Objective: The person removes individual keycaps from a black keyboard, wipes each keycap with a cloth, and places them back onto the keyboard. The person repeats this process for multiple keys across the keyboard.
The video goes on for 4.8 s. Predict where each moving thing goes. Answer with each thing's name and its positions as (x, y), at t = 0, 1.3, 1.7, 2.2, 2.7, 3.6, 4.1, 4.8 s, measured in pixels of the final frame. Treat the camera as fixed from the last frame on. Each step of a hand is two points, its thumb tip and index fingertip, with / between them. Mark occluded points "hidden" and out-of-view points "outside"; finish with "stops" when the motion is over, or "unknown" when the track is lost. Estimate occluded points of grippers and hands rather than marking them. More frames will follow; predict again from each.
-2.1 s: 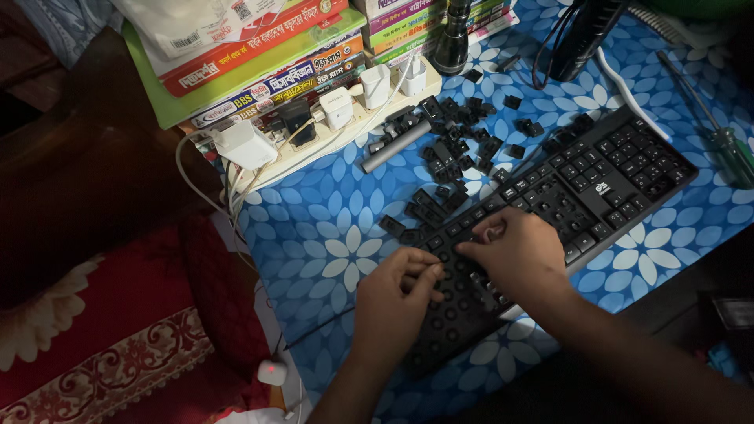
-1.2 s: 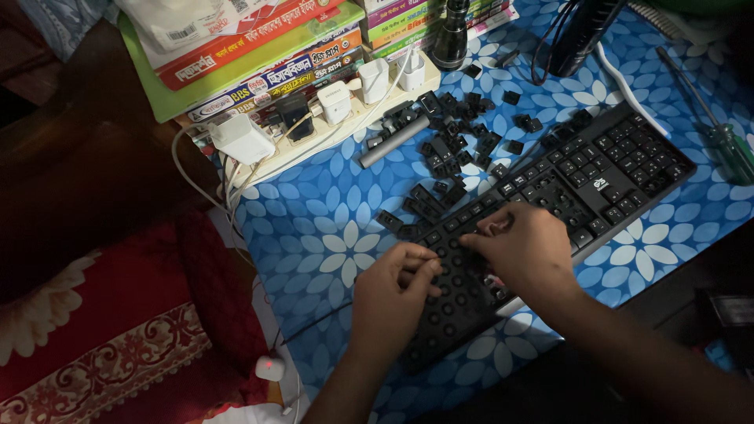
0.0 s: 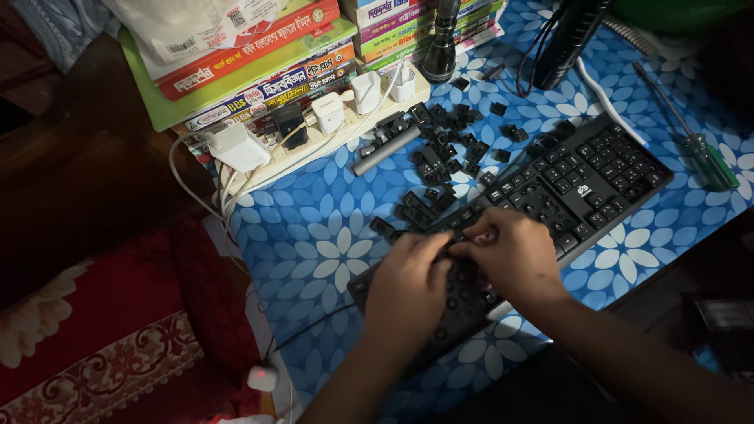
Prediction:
orange and pink cloth: (485, 283) hidden hidden hidden hidden (508, 262) (513, 265) (521, 270)
black keycap: (502, 155) (502, 155) (502, 155) (502, 155) (502, 155) (502, 155) (503, 153) (486, 223)
left hand: (446, 262)/(447, 233) (422, 244)/(412, 230) (421, 242)/(413, 230) (422, 244)/(413, 232) (420, 244)/(412, 233) (424, 244)/(416, 228) (427, 240)/(418, 230) (470, 232)/(470, 231)
right hand: (455, 249)/(473, 239) (472, 247)/(461, 229) (494, 246)/(462, 232) (477, 251)/(457, 228) (487, 249)/(466, 239) (493, 218)/(482, 207) (502, 162)/(501, 148) (489, 241)/(485, 219)

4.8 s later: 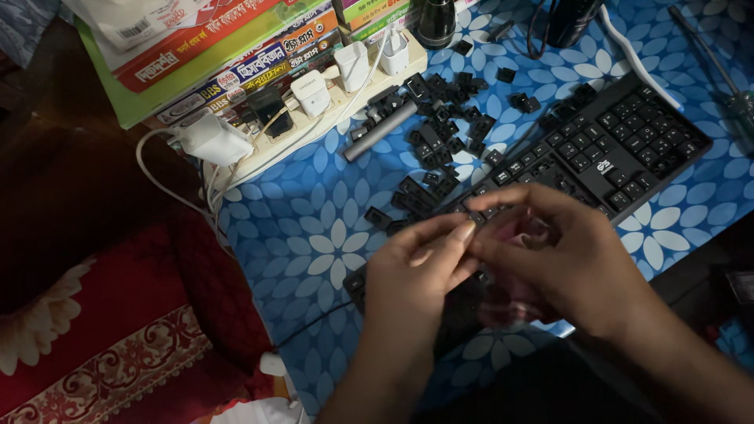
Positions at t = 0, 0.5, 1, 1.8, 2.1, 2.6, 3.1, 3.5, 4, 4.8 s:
orange and pink cloth: (516, 271) (433, 223) (450, 249) (450, 245) (495, 203) (487, 246) (472, 245) (493, 261) (497, 258) (481, 241)
black keycap: (475, 220) hidden hidden hidden (455, 252) (442, 247) (440, 248) hidden hidden (444, 228)
left hand: (459, 229)/(463, 224) (421, 230)/(444, 210) (432, 260)/(456, 232) (428, 255)/(448, 238) (447, 260)/(461, 239) (440, 253)/(429, 243) (435, 257)/(444, 250) (455, 271)/(461, 248) (454, 261)/(464, 252) (446, 243)/(447, 228)
right hand: (480, 240)/(479, 211) (453, 258)/(423, 220) (466, 271)/(469, 232) (475, 270)/(462, 225) (510, 238)/(512, 191) (492, 256)/(481, 242) (473, 267)/(463, 240) (489, 273)/(484, 267) (485, 276)/(481, 245) (474, 215)/(460, 230)

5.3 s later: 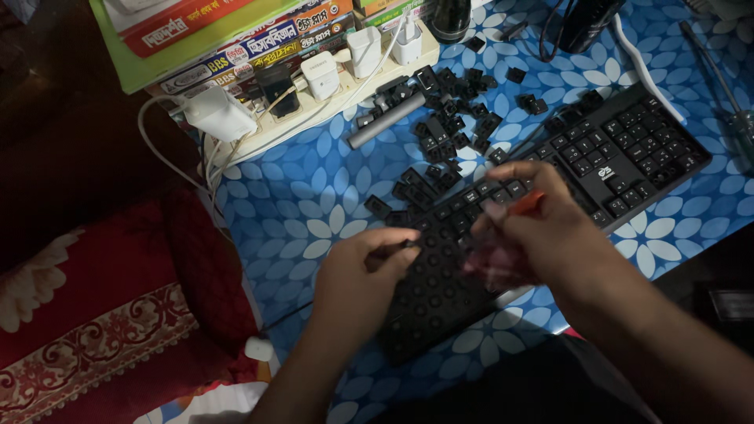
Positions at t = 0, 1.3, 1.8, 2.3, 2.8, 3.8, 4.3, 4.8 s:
orange and pink cloth: (502, 245) (477, 251) (480, 248) (473, 248) (470, 249) (535, 132) (524, 189) (510, 239)
black keycap: (409, 244) (433, 237) (444, 231) (442, 230) (444, 230) hidden hidden hidden
black keycap: (538, 106) (538, 106) (538, 106) (538, 106) (538, 106) (518, 119) (495, 168) (461, 238)
left hand: (413, 254)/(414, 237) (412, 245)/(420, 228) (417, 258)/(432, 226) (422, 257)/(437, 231) (422, 260)/(436, 232) (425, 247)/(435, 230) (430, 234)/(432, 226) (445, 248)/(458, 241)
right hand: (491, 208)/(490, 190) (448, 234)/(464, 241) (453, 233)/(470, 229) (449, 233)/(467, 230) (451, 231)/(470, 224) (526, 132)/(534, 128) (495, 207)/(500, 186) (475, 253)/(479, 206)

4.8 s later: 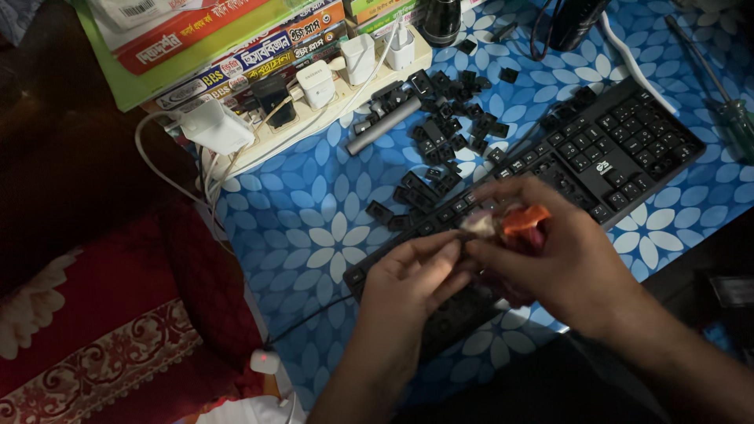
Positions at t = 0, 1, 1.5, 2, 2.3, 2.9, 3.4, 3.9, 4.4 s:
orange and pink cloth: (512, 236) (491, 263) (482, 268) (500, 274) (489, 265) (473, 293) (448, 263) stops
black keycap: (464, 237) (450, 251) (450, 252) (450, 253) (450, 253) (437, 260) (426, 245) (429, 245) (431, 241)
left hand: (448, 248)/(460, 240) (430, 245)/(437, 254) (453, 242)/(461, 234) (445, 252)/(466, 227) (446, 268)/(441, 248) (428, 267)/(418, 251) (418, 240)/(403, 237) (421, 243)/(418, 238) (423, 237)/(423, 232)
right hand: (478, 251)/(479, 204) (489, 248)/(483, 234) (484, 249)/(469, 232) (500, 230)/(467, 244) (489, 239)/(482, 243) (452, 265)/(456, 262) (437, 246)/(445, 246) (439, 244)/(453, 246) (441, 243)/(451, 234)

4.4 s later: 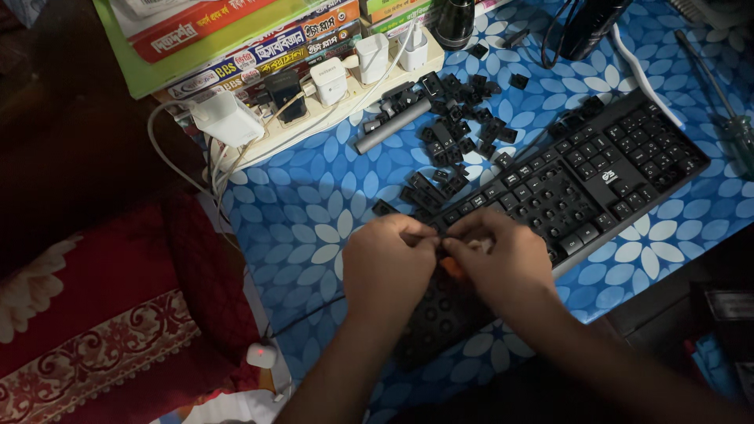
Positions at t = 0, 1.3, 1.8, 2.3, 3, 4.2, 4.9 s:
orange and pink cloth: (455, 265) hidden hidden hidden hidden hidden (496, 252)
black keycap: (503, 160) (503, 160) (503, 160) (503, 160) (503, 160) (506, 158) (462, 216)
left hand: (430, 239)/(430, 234) (433, 245)/(429, 240) (416, 233)/(413, 232) (420, 235)/(414, 233) (418, 234)/(413, 232) (430, 243)/(412, 228) (459, 228)/(461, 215)
right hand: (448, 246)/(457, 237) (461, 252)/(449, 228) (464, 253)/(452, 230) (463, 254)/(452, 232) (457, 256)/(453, 233) (501, 170)/(518, 154) (471, 216)/(467, 215)

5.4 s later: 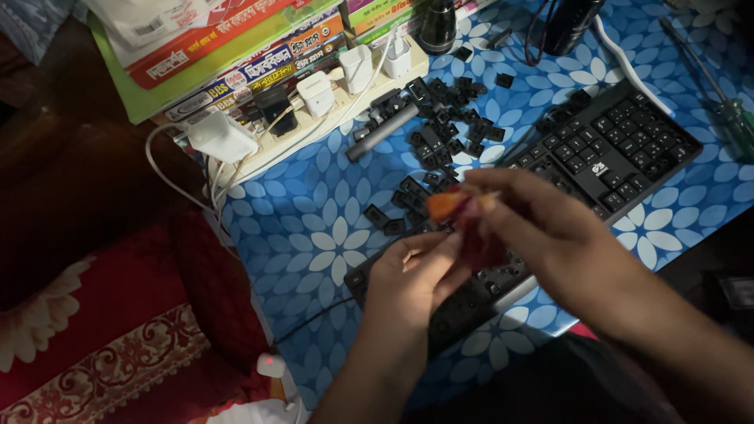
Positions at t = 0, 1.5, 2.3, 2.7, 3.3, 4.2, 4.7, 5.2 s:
orange and pink cloth: (469, 224) (507, 243) (496, 262) (520, 276) (494, 280) (463, 290) (428, 279) hidden
black keycap: hidden (470, 231) (471, 230) (473, 235) (443, 244) (416, 253) (413, 253) hidden
left hand: (444, 240)/(448, 239) (450, 228)/(468, 229) (466, 245)/(459, 220) (458, 249)/(464, 225) (460, 253)/(456, 227) (408, 256)/(398, 249) (412, 253)/(398, 255) (395, 250)/(398, 257)
right hand: (483, 207)/(461, 180) (507, 228)/(497, 223) (503, 239)/(491, 232) (499, 238)/(483, 236) (490, 251)/(479, 240) (431, 260)/(437, 258) (430, 267)/(424, 246) (433, 275)/(429, 245)

